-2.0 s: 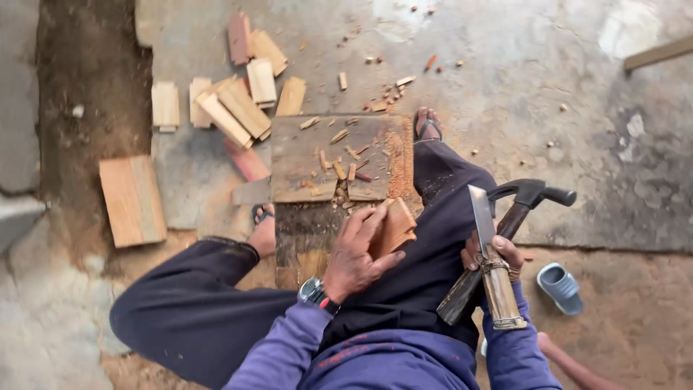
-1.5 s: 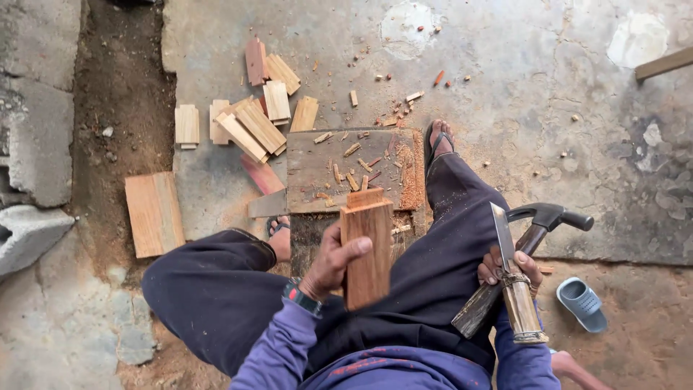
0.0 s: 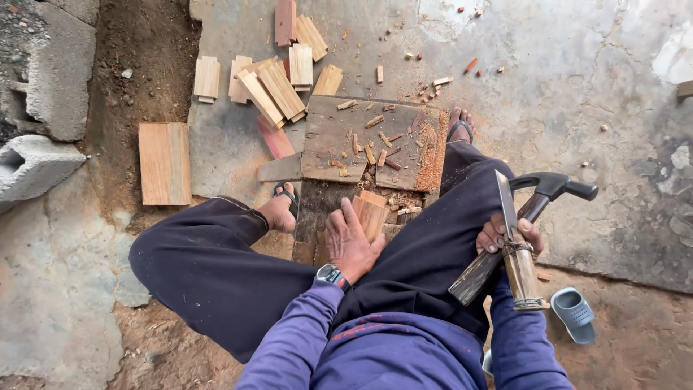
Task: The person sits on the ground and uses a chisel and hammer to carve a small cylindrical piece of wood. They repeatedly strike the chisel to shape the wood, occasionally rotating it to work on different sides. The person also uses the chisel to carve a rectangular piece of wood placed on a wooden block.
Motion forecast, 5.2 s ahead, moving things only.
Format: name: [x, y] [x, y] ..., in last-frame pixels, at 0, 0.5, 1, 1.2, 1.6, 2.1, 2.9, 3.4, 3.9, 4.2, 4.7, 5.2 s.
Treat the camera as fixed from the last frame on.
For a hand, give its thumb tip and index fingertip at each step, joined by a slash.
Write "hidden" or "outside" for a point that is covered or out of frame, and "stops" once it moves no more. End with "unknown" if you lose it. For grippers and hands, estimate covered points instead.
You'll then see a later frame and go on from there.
reddish wooden block with a tenon: [367, 219] [349, 208] [350, 221] [356, 225] [353, 205] [347, 211] stops
wooden-handled chisel: [516, 245] [508, 232] [507, 234] [503, 230] [470, 220] [405, 211] [362, 142] [350, 142] [356, 155] [360, 153] [362, 154] [364, 159]
claw hammer: [530, 213] [520, 199] [528, 202] [523, 192] [474, 185] [403, 172] [560, 256] [497, 252] [504, 245] stops
left hand: [381, 234]/[341, 196] [367, 221]/[320, 196] [365, 222]/[322, 196] [372, 225]/[325, 200] [371, 215]/[323, 189] [432, 254]/[437, 182] [392, 150]/[378, 138] [383, 151]/[366, 142] [382, 165]/[371, 155] [387, 164]/[376, 152] [387, 166]/[377, 155] [388, 171]/[378, 157]
right hand: [530, 223]/[509, 226] [518, 211]/[503, 214] [512, 210]/[510, 204] [504, 201]/[502, 197] [472, 191]/[464, 192] [417, 190]/[399, 190] [494, 257]/[501, 260] [439, 262]/[454, 256] [448, 259]/[462, 253] stops

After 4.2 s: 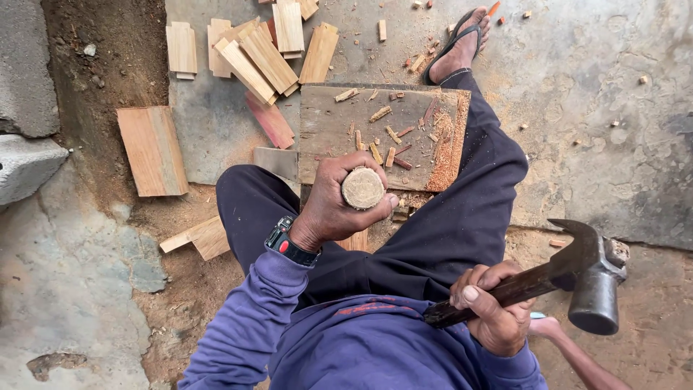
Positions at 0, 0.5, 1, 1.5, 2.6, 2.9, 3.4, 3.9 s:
wooden-handled chisel: [363, 190] [365, 188] [367, 192] [369, 196] [361, 207] [351, 199] [357, 186] [363, 172]
claw hammer: [536, 282] [537, 284] [533, 283] [527, 280] [438, 242] [400, 225] [406, 227] [506, 281]
left hand: [396, 202]/[382, 187] [396, 201]/[382, 187] [398, 206]/[384, 189] [398, 210]/[386, 193] [380, 221]/[378, 197] [387, 228]/[380, 193] [379, 227]/[378, 186] [382, 192]/[381, 168]
right hand: [468, 292]/[485, 287] [472, 293]/[488, 286] [470, 294]/[486, 286] [463, 291]/[480, 284] [431, 269]/[449, 262] [407, 251]/[438, 248] [411, 261]/[436, 257] [457, 299]/[475, 276]

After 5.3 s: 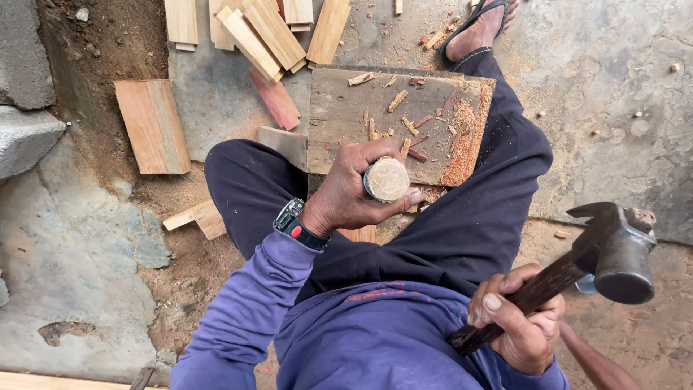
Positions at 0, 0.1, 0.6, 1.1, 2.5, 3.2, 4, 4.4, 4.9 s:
wooden-handled chisel: [386, 181] [383, 181] [385, 194] [370, 196] [318, 180] [366, 189] [375, 186] [379, 184] [385, 185]
claw hammer: [561, 275] [550, 279] [480, 262] [426, 225] [469, 259] [491, 246] [492, 246] [492, 246] [499, 231]
left hand: [419, 200]/[396, 180] [417, 199]/[393, 181] [415, 214]/[394, 191] [403, 232]/[397, 194] [359, 192]/[342, 178] [402, 205]/[386, 189] [409, 201]/[391, 185] [412, 201]/[395, 182] [418, 205]/[398, 180]
right hand: [492, 300]/[506, 286] [500, 299]/[505, 287] [495, 292]/[461, 262] [434, 256]/[446, 267] [475, 298]/[478, 298] [498, 273]/[471, 278] [503, 275]/[468, 272] [502, 273]/[469, 273] [513, 263]/[480, 265]

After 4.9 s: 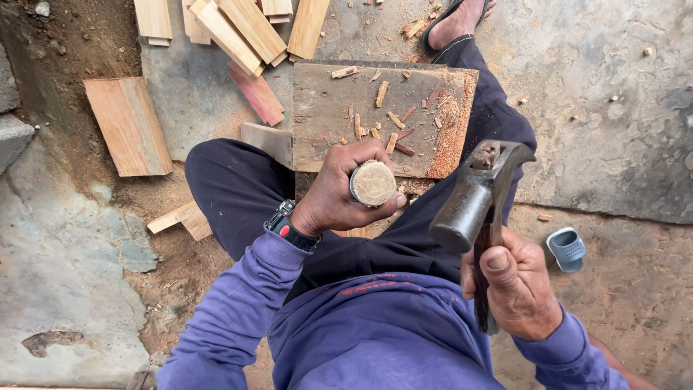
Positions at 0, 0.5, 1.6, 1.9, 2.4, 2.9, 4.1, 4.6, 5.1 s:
wooden-handled chisel: [371, 184] [362, 182] [359, 180] [350, 195] [349, 158] [392, 197] [377, 179] [380, 177] [371, 178]
claw hammer: [485, 225] [425, 200] [402, 216] [396, 224] [522, 284] [576, 259] hidden hidden [542, 212]
left hand: [405, 203]/[384, 179] [397, 211]/[393, 180] [380, 188]/[374, 185] [382, 222]/[387, 179] [396, 172]/[374, 147] [439, 199]/[418, 189] [412, 171]/[390, 169] [423, 170]/[395, 168] [416, 172]/[391, 167]
right hand: [499, 257]/[467, 258] [443, 237]/[458, 256] [416, 246]/[438, 255] [411, 252]/[439, 258] [523, 307]/[488, 283] [598, 290]/[519, 288] unknown

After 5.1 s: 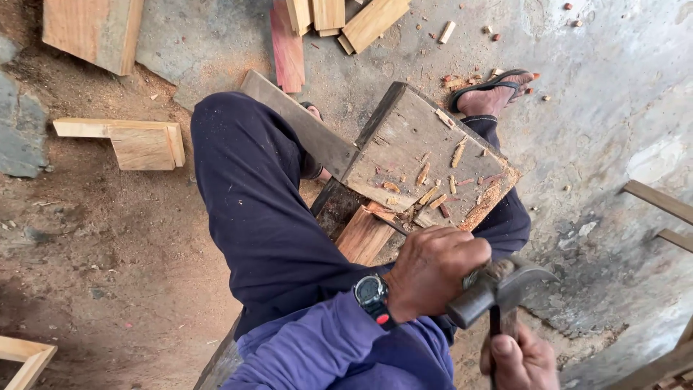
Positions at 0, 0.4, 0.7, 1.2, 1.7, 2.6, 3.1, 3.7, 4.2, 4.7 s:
wooden-handled chisel: [439, 256] [441, 262] [432, 262] [463, 277] [451, 269] [445, 266] [438, 274] [457, 271] [452, 277] [447, 273]
claw hammer: [500, 309] [492, 313] [487, 383] [591, 370] [577, 366] [507, 332] [478, 387] [512, 341] [530, 354] [546, 354]
left hand: [488, 278]/[472, 265] [480, 273]/[460, 264] [471, 277]/[455, 269] [511, 312]/[490, 298] [502, 297]/[478, 276] [480, 281]/[469, 271] [475, 288]/[465, 277] [487, 293]/[485, 275] [493, 295]/[480, 281] [487, 299]/[473, 284]
right hand: [506, 343]/[498, 354] [496, 337]/[489, 342] [480, 341]/[472, 348] [568, 384]/[528, 376] [570, 387]/[519, 377] [517, 352]/[498, 343] [484, 350]/[476, 347] [520, 366]/[488, 361] [530, 372]/[497, 352] [538, 370]/[508, 351]

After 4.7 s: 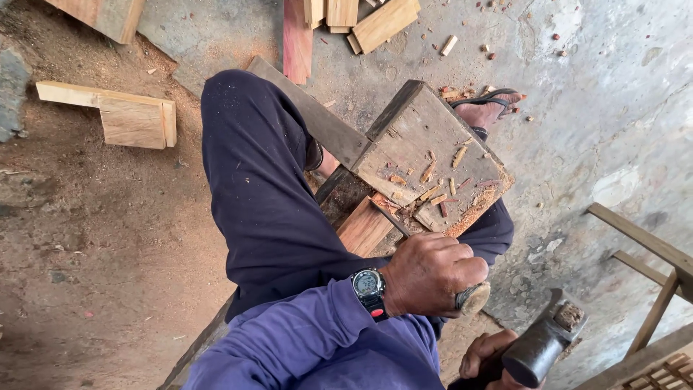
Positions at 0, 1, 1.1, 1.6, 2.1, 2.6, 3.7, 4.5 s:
wooden-handled chisel: [442, 266] [437, 267] [436, 269] [437, 275] [421, 207] [419, 232] [408, 223] [420, 233]
claw hammer: [522, 355] [503, 354] [478, 321] [462, 324] [492, 338] [487, 344] [446, 276] [478, 292]
left hand: [477, 293]/[466, 277] [473, 300]/[463, 275] [473, 297]/[459, 274] [461, 289]/[450, 274] [472, 228]/[465, 202] [444, 252]/[438, 238] [425, 247]/[432, 231] [438, 245]/[436, 238]
right hand: [515, 370]/[486, 352] [499, 352]/[467, 344] [497, 350]/[467, 350] [472, 353]/[453, 341] [479, 352]/[454, 337] [466, 352]/[449, 339] [450, 311]/[454, 314] [484, 327]/[464, 321]

